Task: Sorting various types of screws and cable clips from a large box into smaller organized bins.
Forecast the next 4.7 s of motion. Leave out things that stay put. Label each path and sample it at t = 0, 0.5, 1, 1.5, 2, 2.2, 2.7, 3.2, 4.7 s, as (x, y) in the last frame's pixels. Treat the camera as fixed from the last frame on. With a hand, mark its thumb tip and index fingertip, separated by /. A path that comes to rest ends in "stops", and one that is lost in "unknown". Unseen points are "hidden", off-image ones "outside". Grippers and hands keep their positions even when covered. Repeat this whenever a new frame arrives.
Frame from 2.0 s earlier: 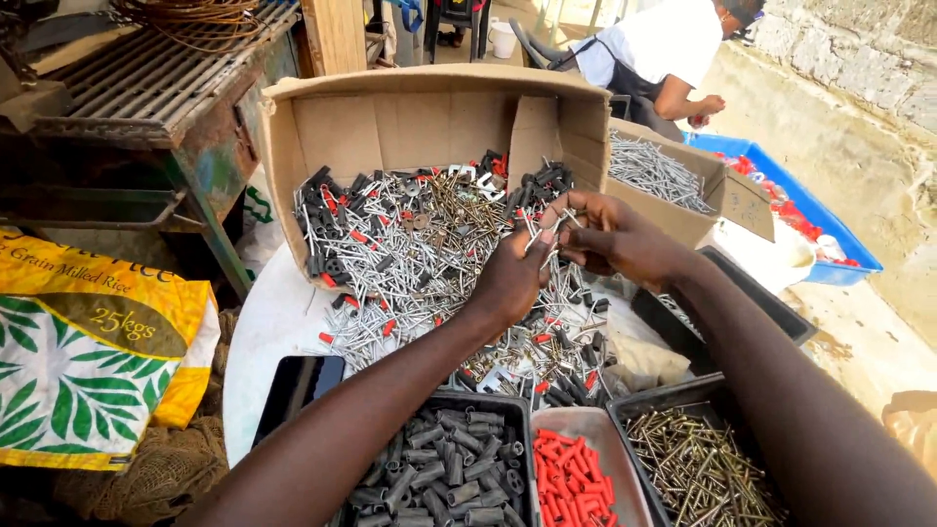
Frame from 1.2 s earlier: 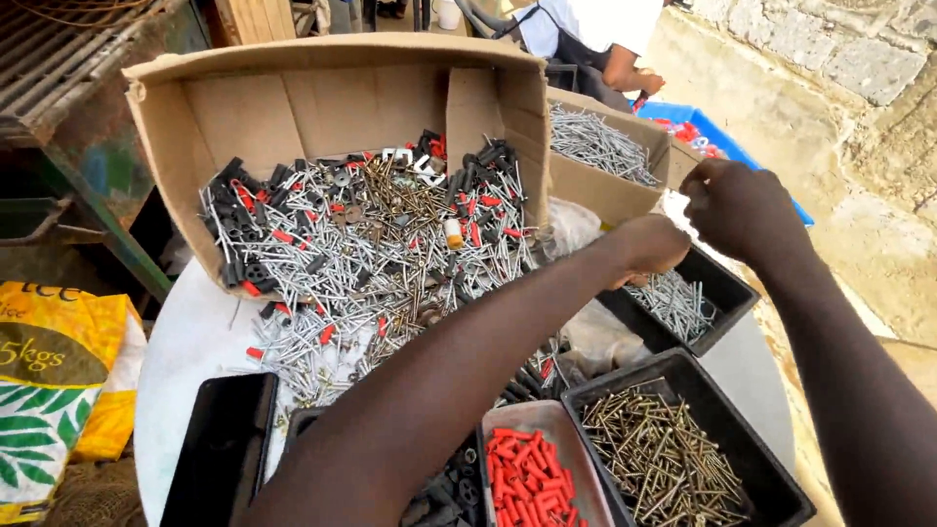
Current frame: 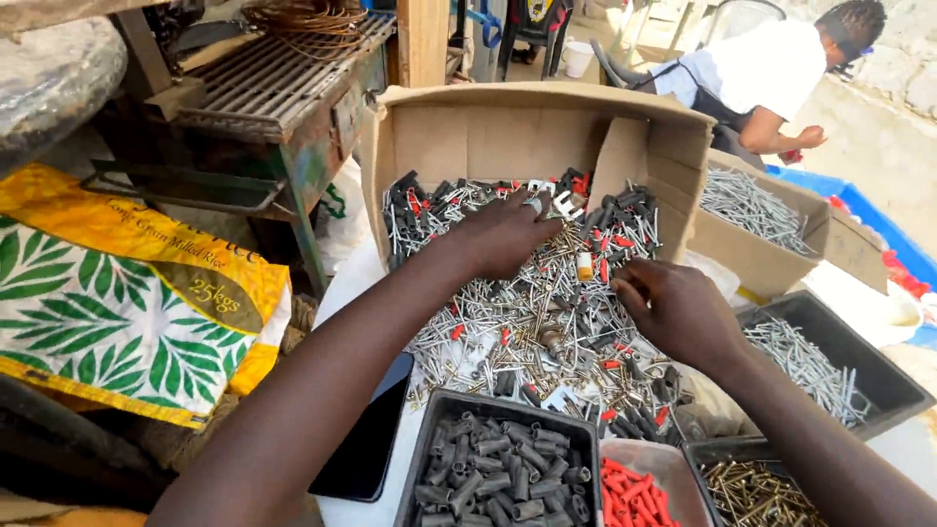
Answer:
bunch of brass screws: hidden hidden hidden (518, 232) (523, 238) (525, 240) (529, 246) (598, 299) (637, 276)
left hand: (526, 259)/(557, 223) (540, 265)/(553, 227) (520, 264)/(544, 258) (518, 233)/(528, 224) (517, 271)/(523, 248) (519, 272)/(529, 252) (526, 245)/(537, 240) (596, 304)/(607, 289) (528, 334)/(559, 324)
right hand: (619, 286)/(619, 287) (619, 290)/(623, 297) (619, 291)/(625, 300) (619, 293)/(621, 301) (615, 295)/(619, 305) (617, 295)/(620, 305) (616, 293)/(614, 305) (582, 321)/(579, 275) (616, 273)/(619, 296)

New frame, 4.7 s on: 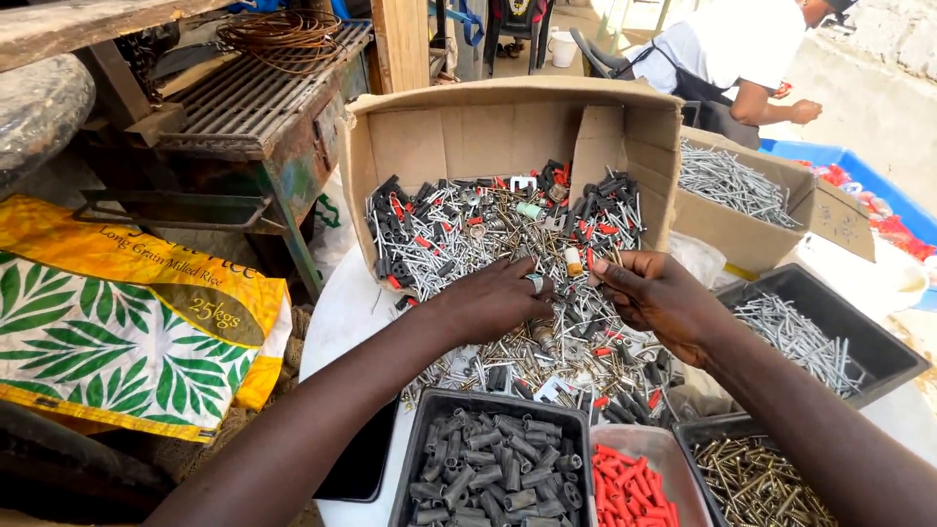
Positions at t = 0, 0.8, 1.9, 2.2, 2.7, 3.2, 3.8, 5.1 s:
bunch of brass screws: (612, 263) (616, 265) (543, 299) (524, 303) (536, 297) (594, 265) (786, 431) hidden
small screw with metal clip: hidden hidden hidden hidden hidden hidden (640, 348) (734, 415)
left hand: (517, 329)/(546, 317) (542, 299)/(535, 299) (503, 283)/(499, 312) (497, 287)/(500, 315) (478, 278)/(495, 300) (490, 274)/(505, 301) (611, 362)/(597, 385) (711, 410)/(718, 423)
right hand: (591, 262)/(597, 285) (593, 265)/(601, 288) (536, 302)/(544, 303) (521, 312)/(544, 297) (525, 316)/(539, 318) (568, 276)/(571, 287) (757, 431)/(763, 460) (728, 496)/(742, 508)

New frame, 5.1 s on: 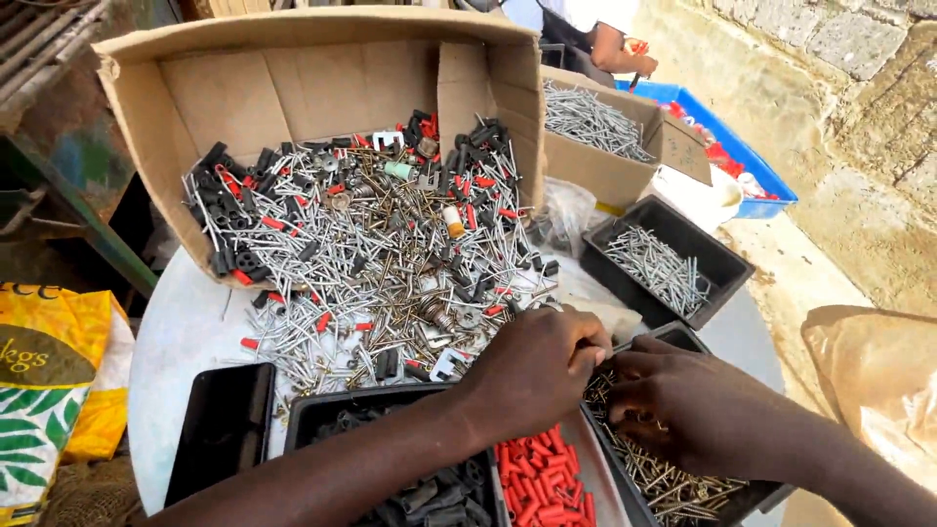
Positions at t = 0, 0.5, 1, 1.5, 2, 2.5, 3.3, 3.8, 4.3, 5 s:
small screw with metal clip: (615, 351) (610, 354) (609, 357) (598, 351) (497, 286) (470, 275) (470, 261) (489, 251) hidden hidden
left hand: (594, 353)/(601, 363) (593, 353)/(597, 368) (587, 354)/(592, 365) (594, 341)/(596, 353) (489, 273)/(492, 287) (460, 266)/(466, 290) (460, 259)/(476, 283) (442, 257)/(468, 274) (494, 312)/(485, 325) (507, 357)/(490, 354)
right hand: (616, 428)/(628, 434) (614, 430)/(617, 428) (628, 392)/(618, 399) (608, 341)/(603, 357) (501, 280)/(495, 286) (476, 283)/(470, 284) (483, 263)/(463, 250) (506, 241)/(489, 238) (530, 263)/(543, 263) (528, 283)/(548, 283)

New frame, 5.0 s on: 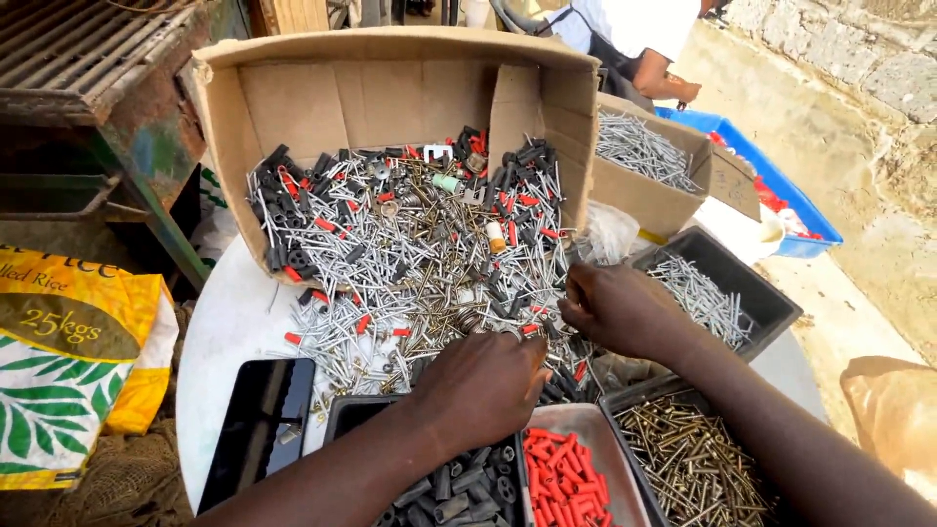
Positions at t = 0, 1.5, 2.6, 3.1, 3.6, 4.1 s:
left hand: (543, 376)/(526, 371) (538, 381)/(535, 380) (415, 269)/(415, 268) (415, 241)/(415, 214) (409, 225)/(425, 214) (411, 196)/(411, 194)
right hand: (567, 303)/(587, 306) (571, 299)/(572, 301) (550, 288)/(550, 279) (541, 299)/(539, 288) (536, 305)/(532, 295) (536, 304)/(533, 296)

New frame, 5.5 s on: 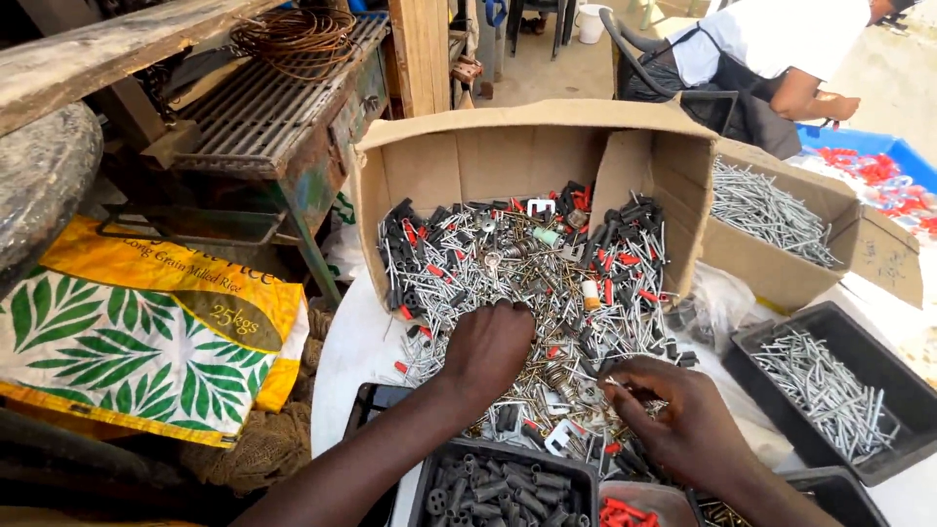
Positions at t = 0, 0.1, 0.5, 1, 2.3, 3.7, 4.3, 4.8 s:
bunch of brass screws: hidden hidden (528, 330) (515, 351) (521, 324) (533, 324) (516, 315) (512, 309)
single thin screw: (589, 378) (616, 379) (644, 350) (651, 353) (648, 355) (654, 358) (650, 356) (642, 358)
left hand: (496, 332)/(514, 336) (497, 333)/(513, 342) (533, 319)/(533, 323) (530, 374)/(516, 358) (538, 325)/(534, 336) (547, 336)/(541, 341) (529, 318)/(508, 336) (515, 359)/(516, 331)
right hand: (606, 388)/(601, 392) (606, 389)/(603, 391) (637, 360)/(614, 367) (643, 356)/(626, 368) (641, 358)/(625, 372) (646, 365)/(632, 377) (643, 361)/(626, 373) (636, 365)/(624, 376)

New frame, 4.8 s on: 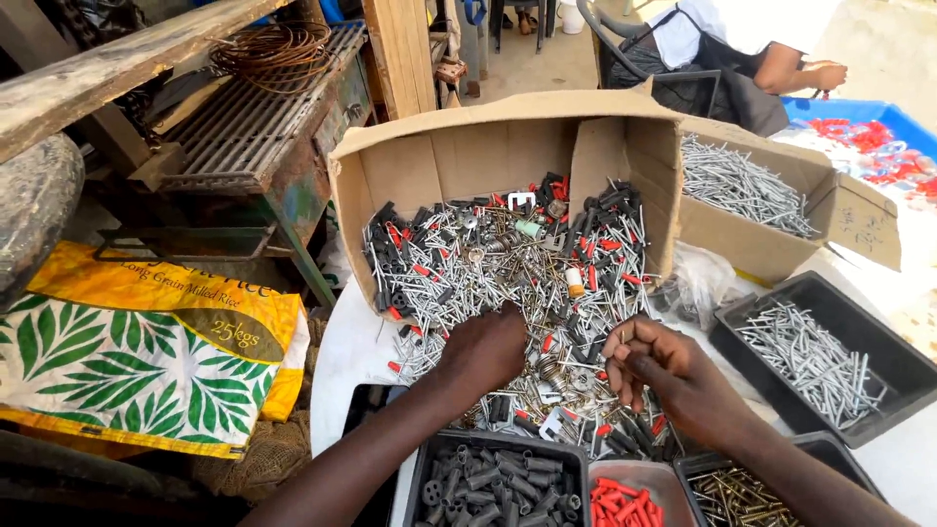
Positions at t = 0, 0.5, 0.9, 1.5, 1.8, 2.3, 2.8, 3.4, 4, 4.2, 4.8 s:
bunch of brass screws: (496, 301) (490, 295) (527, 287) (542, 308) (548, 317) (542, 301) hidden hidden (687, 383) (775, 445) hidden
single thin screw: (624, 340) (627, 341) (628, 340) (627, 339) (631, 339) (635, 340) (636, 334) (661, 315) hidden hidden hidden
left hand: (505, 351)/(505, 323) (505, 293)/(496, 310) (539, 286)/(533, 306) (525, 332)/(537, 338) (540, 334)/(531, 333) (571, 304)/(542, 292) (562, 341)/(561, 345) (565, 336)/(557, 343) (717, 396)/(703, 416) (805, 462)/(768, 471) (707, 372)/(715, 393)
right hand: (617, 347)/(607, 359) (619, 346)/(608, 360) (620, 344)/(609, 358) (623, 343)/(610, 358) (627, 343)/(614, 357) (627, 341)/(614, 356) (631, 341)/(616, 352) (652, 323)/(635, 330) (811, 408)/(802, 441) (819, 509)/(843, 518) outside/(768, 510)

